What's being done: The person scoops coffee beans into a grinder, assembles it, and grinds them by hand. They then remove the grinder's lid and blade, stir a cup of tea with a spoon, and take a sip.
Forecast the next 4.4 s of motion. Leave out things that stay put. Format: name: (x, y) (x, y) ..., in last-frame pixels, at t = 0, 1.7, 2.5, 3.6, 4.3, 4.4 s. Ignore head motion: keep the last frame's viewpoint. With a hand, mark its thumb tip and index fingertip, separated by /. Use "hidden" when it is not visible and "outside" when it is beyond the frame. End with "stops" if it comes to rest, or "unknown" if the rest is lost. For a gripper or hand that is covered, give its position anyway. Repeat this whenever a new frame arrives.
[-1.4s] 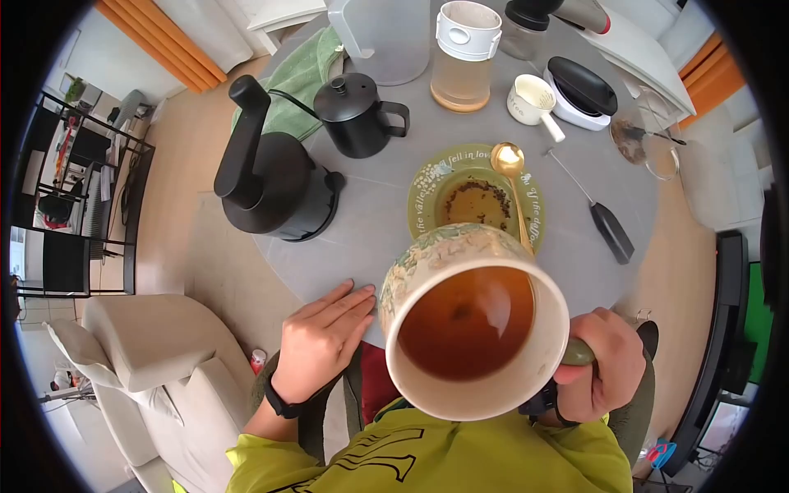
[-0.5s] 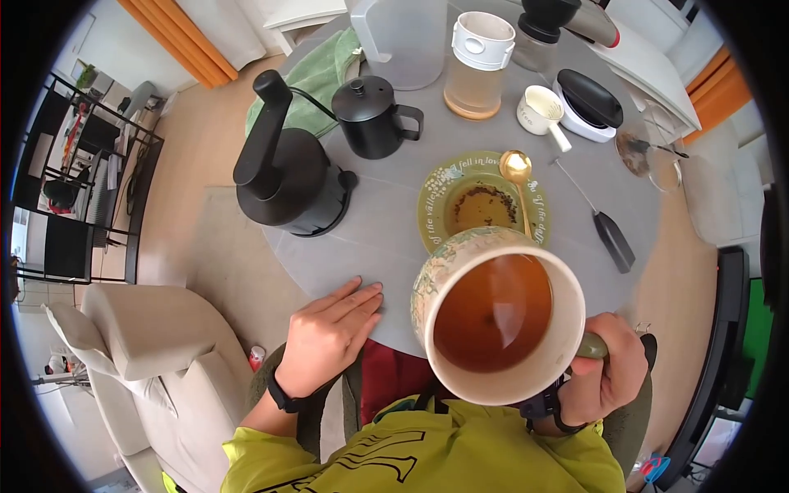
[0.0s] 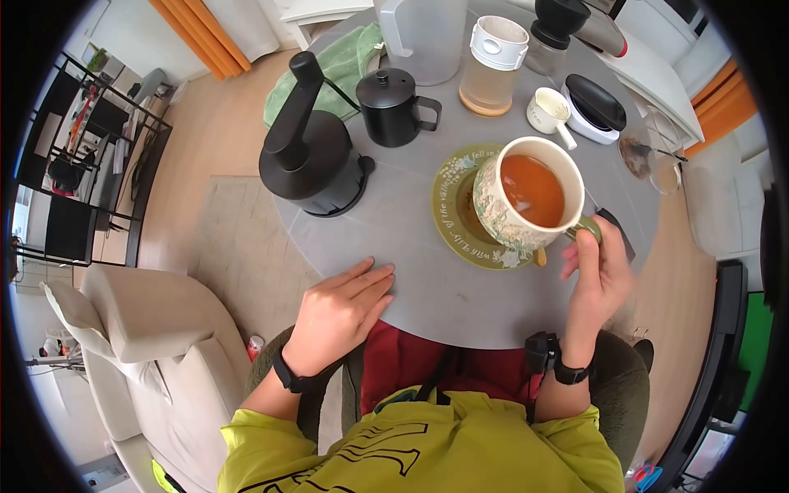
floral teacup with green handle: (528, 195) (501, 203) stops
long gold spoon: (540, 254) (540, 254) (540, 254) (552, 205) (529, 192) (529, 192)
left hand: (384, 298)/(385, 282) (387, 300)/(389, 281) (390, 305)/(390, 284) (389, 291)/(388, 267) (498, 243)/(478, 130) (502, 244)/(479, 130)
right hand: (582, 230)/(582, 221) (545, 228)/(548, 219) (561, 246)/(580, 222) (609, 222)/(597, 206) (555, 233)/(561, 207) (548, 237)/(555, 213)

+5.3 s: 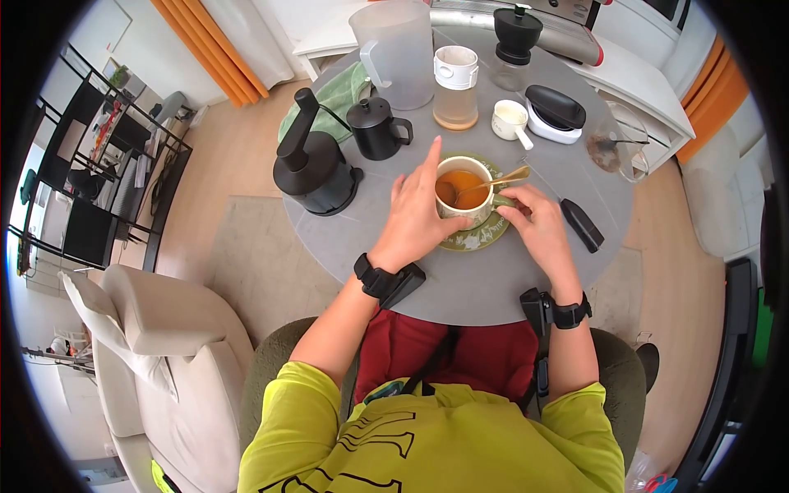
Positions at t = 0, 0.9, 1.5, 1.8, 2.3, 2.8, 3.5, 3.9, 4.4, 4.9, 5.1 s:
floral teacup with green handle: (462, 192) (460, 194) (461, 202) (470, 219) stops
green saucer with lettering: (466, 205) (466, 205) (462, 209) (469, 225) stops
long gold spoon: (486, 184) (486, 184) (489, 192) (497, 212) (498, 216) (500, 216) (498, 213) (497, 200) (488, 211) (493, 228) (494, 211)
left hand: (465, 224)/(435, 138) (400, 200)/(387, 178) (414, 210)/(415, 199) (422, 226)/(421, 214) (423, 230)/(416, 207) (444, 252)/(436, 203) (422, 232)/(415, 201) stops
right hand: (501, 209)/(504, 195) (520, 205)/(520, 189) (522, 211)/(510, 208) (532, 230)/(520, 222) (512, 212)/(516, 193) (514, 239)/(517, 226) (521, 216)/(523, 193) (519, 201)/(516, 196) (507, 216)/(503, 208) (514, 230)/(514, 225) (510, 223)/(508, 215)

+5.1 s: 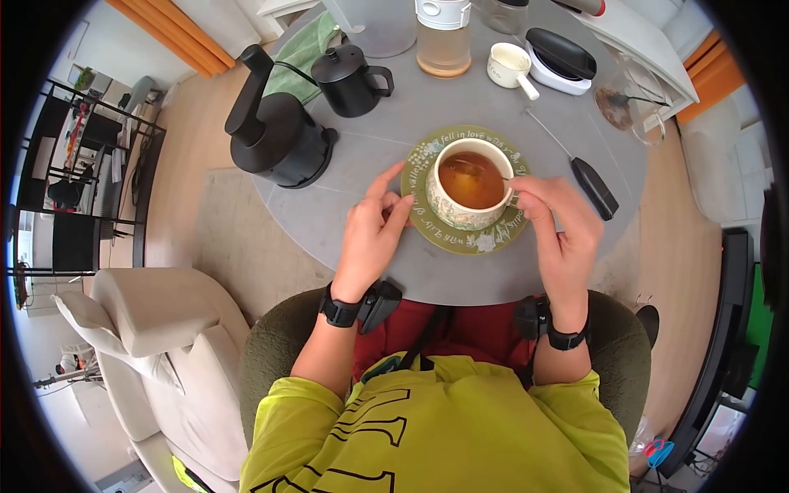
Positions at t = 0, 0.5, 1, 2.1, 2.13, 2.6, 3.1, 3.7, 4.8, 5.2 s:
long gold spoon: (502, 179) (499, 195) (509, 203) (517, 185) (518, 189) (505, 182) (499, 193) (498, 194) (529, 193) (533, 182)
right hand: (523, 195)/(520, 185) (526, 207)/(523, 195) (537, 209)/(536, 199) (547, 203)/(547, 192) (549, 205)/(550, 195) (528, 200)/(528, 191) (524, 203)/(523, 195) (521, 206)/(522, 194) (579, 210)/(566, 199) (585, 193)/(572, 183)

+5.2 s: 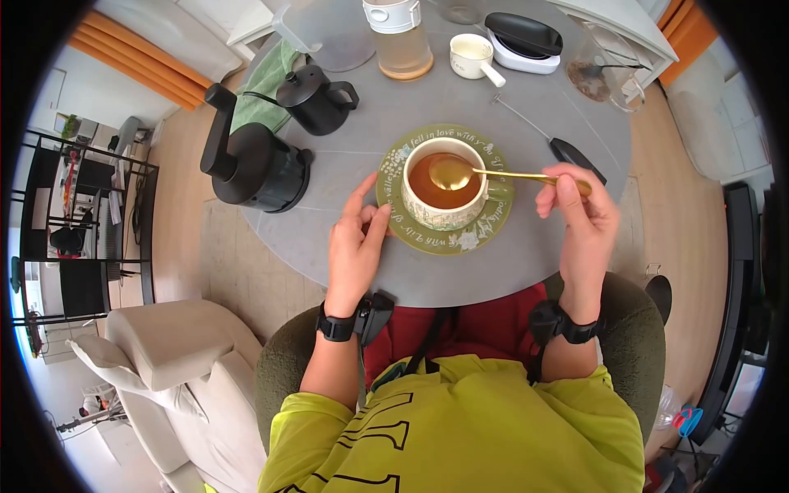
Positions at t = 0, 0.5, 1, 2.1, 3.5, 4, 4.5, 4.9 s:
floral teacup with green handle: (444, 182) (444, 182) (444, 182) (439, 183) (612, 42) (461, 145) (443, 174) (455, 179)
long gold spoon: (508, 174) (498, 147) (490, 150) (477, 143) stops
left hand: (386, 210)/(374, 176) (385, 209)/(373, 177) (386, 209)/(374, 176) (355, 263)/(356, 222) (361, 258)/(362, 231) (363, 257)/(364, 229) (363, 261)/(370, 227) (368, 259)/(373, 223)
right hand: (562, 177)/(547, 169) (535, 156)/(529, 152) (531, 172)/(532, 159) (493, 185)/(498, 185) (667, 107)/(657, 84) (556, 136)/(535, 138) (536, 178)/(523, 184) (556, 201)/(542, 196)

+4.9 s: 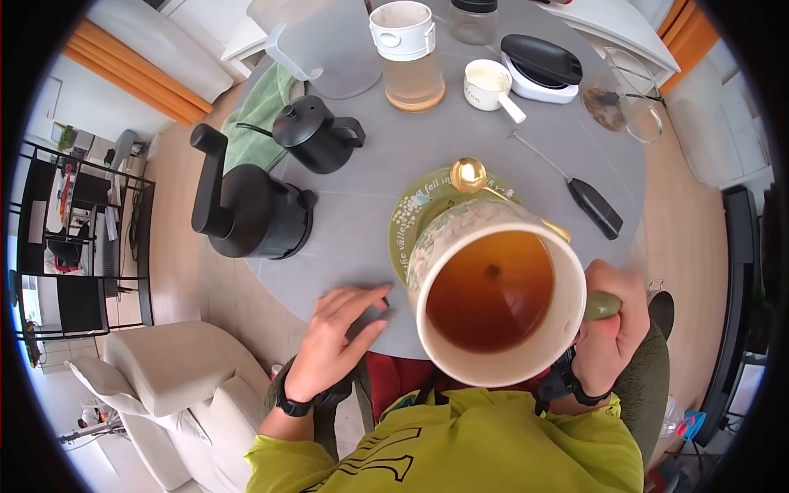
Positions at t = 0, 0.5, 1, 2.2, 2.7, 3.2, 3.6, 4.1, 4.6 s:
floral teacup with green handle: (497, 292) (494, 295) (502, 311) (477, 238) (464, 239) stops
long gold spoon: (507, 198) (507, 198) (507, 198) (507, 198) (507, 198) (507, 198) (507, 198) (511, 194) (543, 161)
right hand: (599, 315)/(580, 289) (606, 321)/(584, 290) (611, 340)/(592, 305) (550, 250)/(534, 247) (528, 249)/(514, 244) (524, 251)/(510, 242) (524, 260)/(512, 248) (556, 237)/(560, 220) (600, 210)/(583, 198)

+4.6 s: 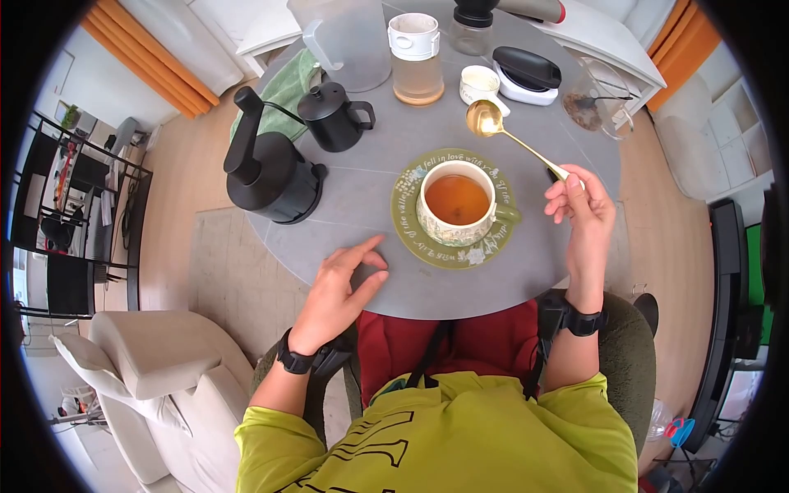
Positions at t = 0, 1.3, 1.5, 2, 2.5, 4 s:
floral teacup with green handle: (457, 202) (453, 187) (450, 174) (448, 162) stops
green saucer with lettering: (454, 210) (450, 195) (447, 182) (445, 170) stops
long gold spoon: (523, 143) (483, 164) (479, 152) (473, 140) (481, 149) (481, 149)
small white measuring cup with handle: (480, 85) (480, 85) (480, 85) (480, 85) (480, 85) outside
left hand: (380, 277)/(382, 241) (412, 229)/(391, 197) (409, 214)/(389, 185) (406, 206)/(384, 180) (384, 299)/(391, 333) (365, 298)/(364, 332)
right hand: (570, 175)/(556, 168) (519, 183)/(509, 171) (514, 170)/(505, 162) (509, 158)/(502, 151) (531, 111)/(525, 120) outside/(482, 17)

